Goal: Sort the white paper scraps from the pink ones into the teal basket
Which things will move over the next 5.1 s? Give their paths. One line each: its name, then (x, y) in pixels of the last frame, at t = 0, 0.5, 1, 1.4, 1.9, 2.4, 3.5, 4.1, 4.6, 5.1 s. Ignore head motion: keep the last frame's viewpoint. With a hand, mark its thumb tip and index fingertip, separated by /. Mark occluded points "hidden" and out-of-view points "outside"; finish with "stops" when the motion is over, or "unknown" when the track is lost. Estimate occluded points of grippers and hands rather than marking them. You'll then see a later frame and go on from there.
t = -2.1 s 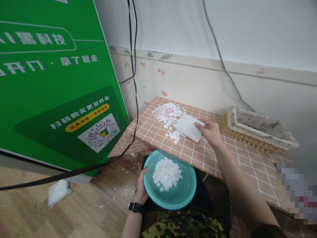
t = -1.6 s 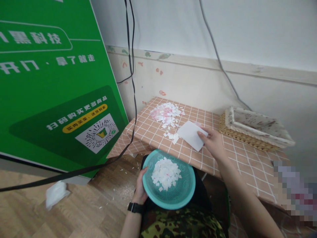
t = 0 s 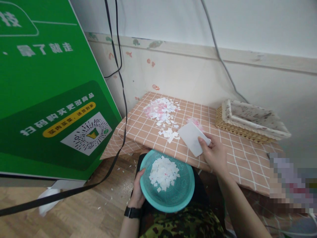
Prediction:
teal plastic basket: (167, 180) (168, 181) (168, 181) (167, 183) (167, 185) (166, 186) (161, 182) stops
white plastic scraper card: (194, 138) (195, 142) (187, 137) (188, 137) (187, 133) (192, 134) (188, 148) (184, 141) (198, 133) (195, 138)
small bunch of white paper scraps: (169, 135) (169, 135) (168, 135) (168, 136) (170, 139) (170, 139) (168, 141) (166, 136) stops
left hand: (147, 170)/(151, 169) (147, 170)/(152, 169) (147, 170)/(152, 169) (145, 170)/(149, 170) (142, 170)/(146, 169) (143, 171)/(146, 169) (138, 169)/(141, 168) stops
right hand: (202, 139)/(203, 134) (201, 139)/(201, 134) (195, 135)/(194, 129) (197, 134)/(195, 129) (195, 132)/(193, 127) (202, 134)/(200, 128) (198, 145)/(196, 139) (193, 140)/(193, 134) (205, 134)/(207, 128) (202, 138)/(203, 132)

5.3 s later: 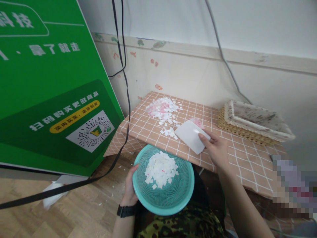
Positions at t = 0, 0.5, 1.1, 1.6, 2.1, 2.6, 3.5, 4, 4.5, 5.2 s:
white plastic scraper card: (192, 136) (185, 131) (179, 131) (174, 127) (186, 124) (190, 124) (188, 128) (187, 130) (186, 127) (183, 134)
small bunch of white paper scraps: (169, 133) (169, 133) (168, 137) (169, 139) (170, 138) (170, 138) (170, 138) (170, 138) (170, 138) (169, 141)
right hand: (200, 136)/(200, 130) (194, 130)/(193, 124) (187, 128)/(185, 123) (181, 124)/(179, 120) (192, 123)/(192, 118) (198, 121)/(199, 116) (196, 124)/(195, 120) (195, 126)/(194, 122) (194, 126)/(193, 120) (192, 132)/(192, 126)

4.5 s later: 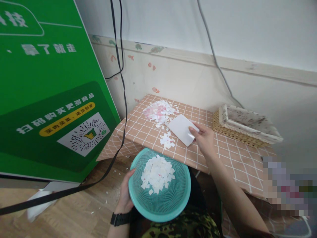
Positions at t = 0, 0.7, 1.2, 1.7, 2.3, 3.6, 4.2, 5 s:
white plastic scraper card: (183, 130) (180, 137) (180, 138) (170, 146) (179, 137) (182, 140) (183, 136) (182, 134)
small bunch of white paper scraps: (167, 140) (166, 144) (166, 144) (160, 155) (166, 145) (165, 145) hidden hidden
right hand: (191, 129)/(190, 123) (189, 135)/(188, 129) (188, 136)/(186, 131) (180, 141)/(177, 136) (187, 135)/(187, 129) (191, 137)/(190, 131) (190, 135)/(189, 129) (191, 134)/(190, 128)

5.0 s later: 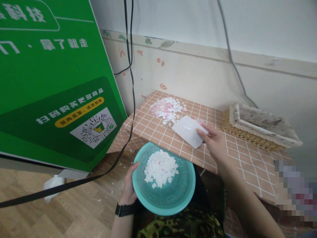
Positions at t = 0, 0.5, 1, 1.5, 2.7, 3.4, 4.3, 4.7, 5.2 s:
white plastic scraper card: (190, 132) (187, 130) (181, 126) (179, 125) (174, 124) (171, 122) (184, 126) (180, 130) (173, 127)
left hand: (140, 164)/(144, 163) (145, 166)/(148, 165) (149, 167)/(153, 167) (148, 167)/(152, 167) (148, 167)/(151, 167) (148, 167)/(151, 167) (147, 166)/(151, 167) stops
right hand: (199, 132)/(198, 126) (195, 130)/(194, 125) (190, 126)/(188, 121) (187, 124)/(185, 119) (182, 122)/(178, 117) (178, 120)/(175, 114) (192, 125)/(192, 119) (189, 131)/(188, 125) (181, 128)/(179, 122)

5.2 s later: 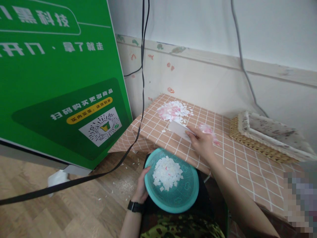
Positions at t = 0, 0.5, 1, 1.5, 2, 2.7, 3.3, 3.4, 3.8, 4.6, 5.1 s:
white plastic scraper card: (181, 131) (181, 131) (180, 134) (161, 143) (195, 140) (198, 132) (193, 134) (194, 133) (186, 138) (191, 131) (191, 127)
right hand: (190, 132)/(187, 127) (190, 133)/(188, 128) (192, 137)/(188, 131) (170, 157)/(160, 148) (203, 155)/(196, 145) (206, 135)/(204, 130) (202, 137)/(200, 132) (201, 139)/(198, 133) (192, 152)/(185, 141) (199, 132)/(197, 128) (199, 130)/(197, 125)

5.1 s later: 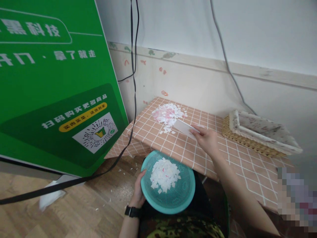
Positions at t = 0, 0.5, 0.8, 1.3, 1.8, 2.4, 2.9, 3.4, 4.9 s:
white plastic scraper card: (185, 129) (178, 129) (175, 130) (173, 129) (173, 128) (173, 130) (176, 125) (173, 129) (154, 144)
right hand: (192, 131)/(190, 127) (186, 130)/(183, 126) (183, 129)/(179, 125) (181, 128)/(177, 124) (180, 127)/(177, 123) (180, 126)/(177, 123) (182, 124)/(179, 119) (181, 129)/(178, 125) (166, 153)/(157, 146)

